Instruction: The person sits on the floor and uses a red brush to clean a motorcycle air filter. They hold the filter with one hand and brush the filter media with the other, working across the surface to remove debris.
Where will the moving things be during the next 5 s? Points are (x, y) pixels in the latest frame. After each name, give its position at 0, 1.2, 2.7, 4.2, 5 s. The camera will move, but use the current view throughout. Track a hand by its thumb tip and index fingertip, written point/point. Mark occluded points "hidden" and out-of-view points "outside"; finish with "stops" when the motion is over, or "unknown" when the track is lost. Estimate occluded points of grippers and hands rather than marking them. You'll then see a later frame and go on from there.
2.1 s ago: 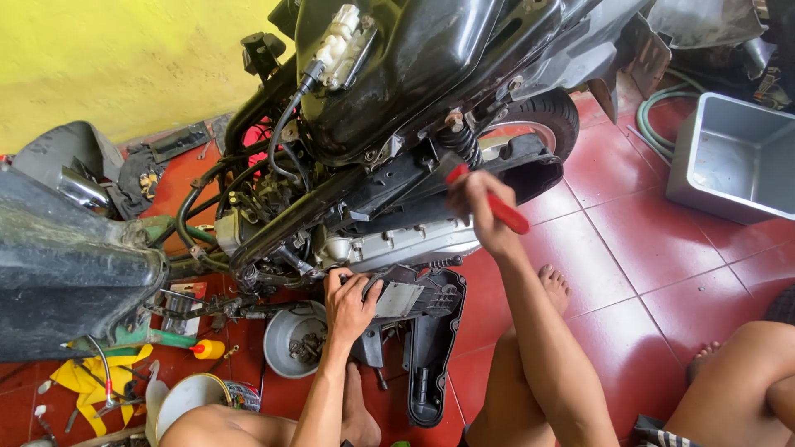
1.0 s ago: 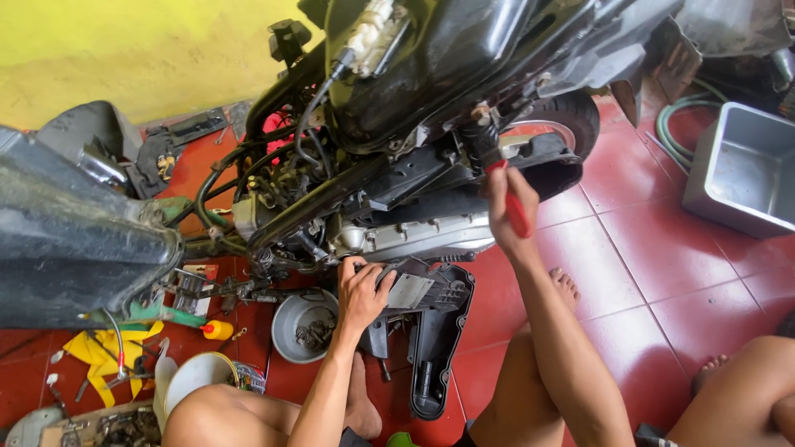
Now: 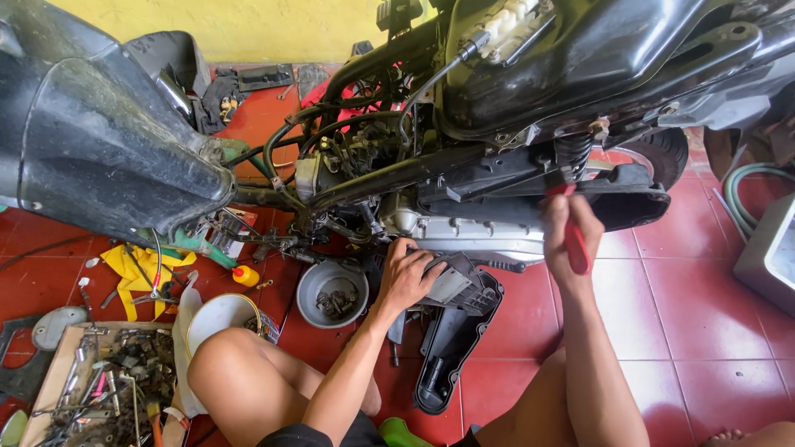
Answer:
red-handled brush: (568, 219) (575, 227) (565, 220) (580, 208) (576, 208)
right hand: (562, 197)/(544, 209) (561, 200)/(561, 235) (558, 196)/(537, 212) (569, 189)/(557, 191) (571, 187)/(551, 198)

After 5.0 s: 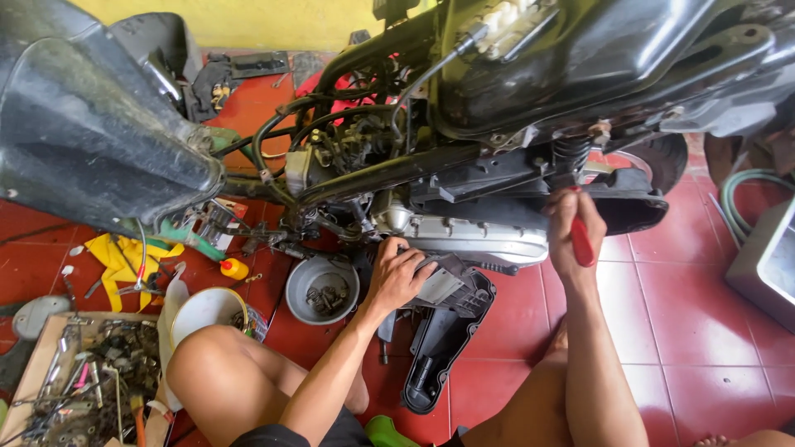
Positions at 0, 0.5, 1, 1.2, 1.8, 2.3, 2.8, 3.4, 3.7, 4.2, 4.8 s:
red-handled brush: (573, 214) (601, 216) (549, 228) (559, 227) (468, 249) (474, 239) (463, 246) (456, 237) (461, 237) (449, 240) (436, 236)
black and grey air filter: (448, 284) (443, 286) (437, 286) (436, 286) (434, 286) (439, 281) (444, 282) (446, 281) (440, 280) (426, 285) (422, 287)
left hand: (434, 263)/(421, 266) (434, 265)/(423, 258) (433, 267)/(422, 259) (434, 267)/(425, 257) (433, 266)/(421, 263) (432, 265)/(420, 263) (435, 263)/(421, 264) (435, 262)/(421, 264) (434, 261)/(422, 261) (432, 262)/(425, 260) (436, 265)/(431, 250)
right hand: (569, 191)/(547, 201) (604, 199)/(591, 198) (541, 208)/(525, 218) (556, 207)/(540, 209) (451, 248)/(456, 241) (464, 245)/(466, 235) (452, 255)/(449, 240) (436, 233)/(443, 227) (441, 231)/(450, 224) (432, 232)/(434, 224) (415, 230)/(416, 224)

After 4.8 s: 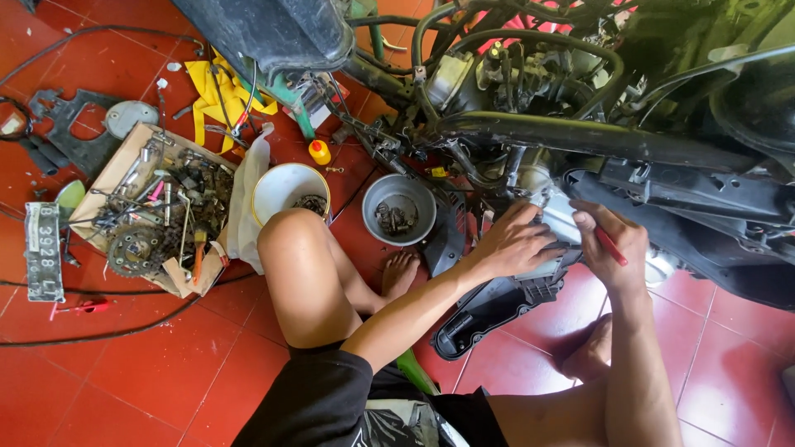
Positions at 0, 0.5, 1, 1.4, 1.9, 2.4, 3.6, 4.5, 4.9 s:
red-handled brush: (596, 230) (601, 218) (591, 229) (573, 232) (583, 218) (587, 219) (574, 209) (585, 198) (568, 202)
black and grey air filter: (534, 267) (542, 266) (553, 268) (566, 268) (566, 269) (570, 265) (568, 273) stops
left hand: (565, 254)/(561, 235) (565, 257)/(551, 246) (565, 255)/(549, 246) stops
right hand: (577, 214)/(573, 205) (581, 209)/(589, 200) (588, 225)/(588, 222) (563, 233)/(563, 230) (574, 220)/(570, 209) (570, 220)/(562, 208) (550, 215)/(553, 207) (570, 195)/(577, 190) (551, 201)/(553, 194)

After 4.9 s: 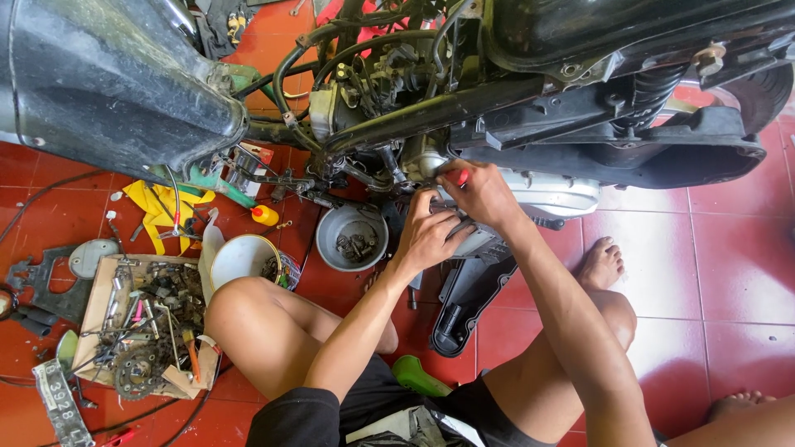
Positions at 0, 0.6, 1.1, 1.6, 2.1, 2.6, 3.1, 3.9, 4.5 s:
red-handled brush: (455, 175) (467, 165) (466, 168) (474, 161) (446, 181) (451, 181) (514, 193) (510, 205) (494, 206)
right hand: (439, 180)/(439, 174) (447, 171)/(462, 170) (449, 178)/(454, 178) (459, 161)/(464, 165) (433, 185)/(429, 177) (436, 193)/(435, 186) (505, 194)/(505, 188) (511, 214)/(508, 201) (485, 210)/(485, 201)

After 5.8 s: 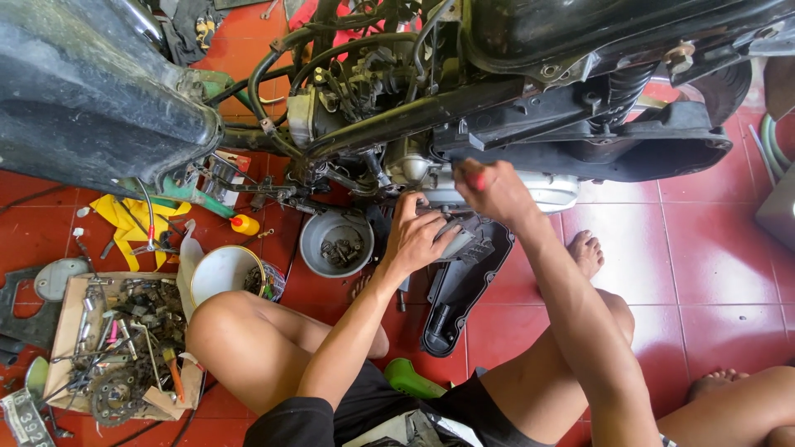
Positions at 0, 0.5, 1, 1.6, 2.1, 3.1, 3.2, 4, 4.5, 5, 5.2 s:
red-handled brush: (472, 178) (481, 164) (448, 193) (495, 209) (528, 208) (538, 203) (543, 205) (521, 207) (520, 209) (519, 208) (546, 206)
right hand: (454, 181)/(460, 177) (467, 175)/(484, 171) (454, 199)/(453, 179) (491, 218)/(483, 206) (522, 219)/(520, 192) (529, 208)/(535, 191) (539, 215)/(544, 202) (521, 213)/(514, 204) (514, 210)/(513, 206) (517, 212)/(513, 210) (538, 211)/(542, 202)

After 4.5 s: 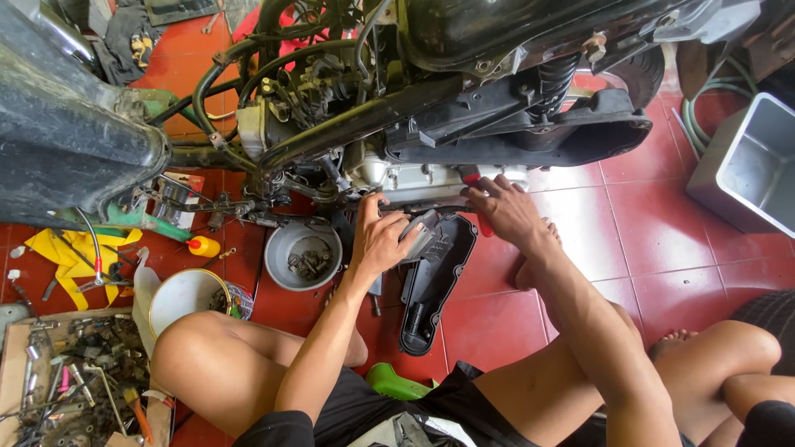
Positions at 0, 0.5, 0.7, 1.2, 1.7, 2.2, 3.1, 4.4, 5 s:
red-handled brush: (477, 200) (476, 199) (500, 195) (491, 198) (510, 175) (498, 176) (426, 185) (433, 189) (468, 198)
right hand: (471, 202)/(470, 198) (475, 203)/(471, 202) (494, 200)/(496, 192) (476, 205)/(475, 191) (489, 174)/(494, 185) (479, 173)/(479, 181) (404, 184)/(410, 200) (457, 164)/(471, 134) (482, 213)/(489, 206)

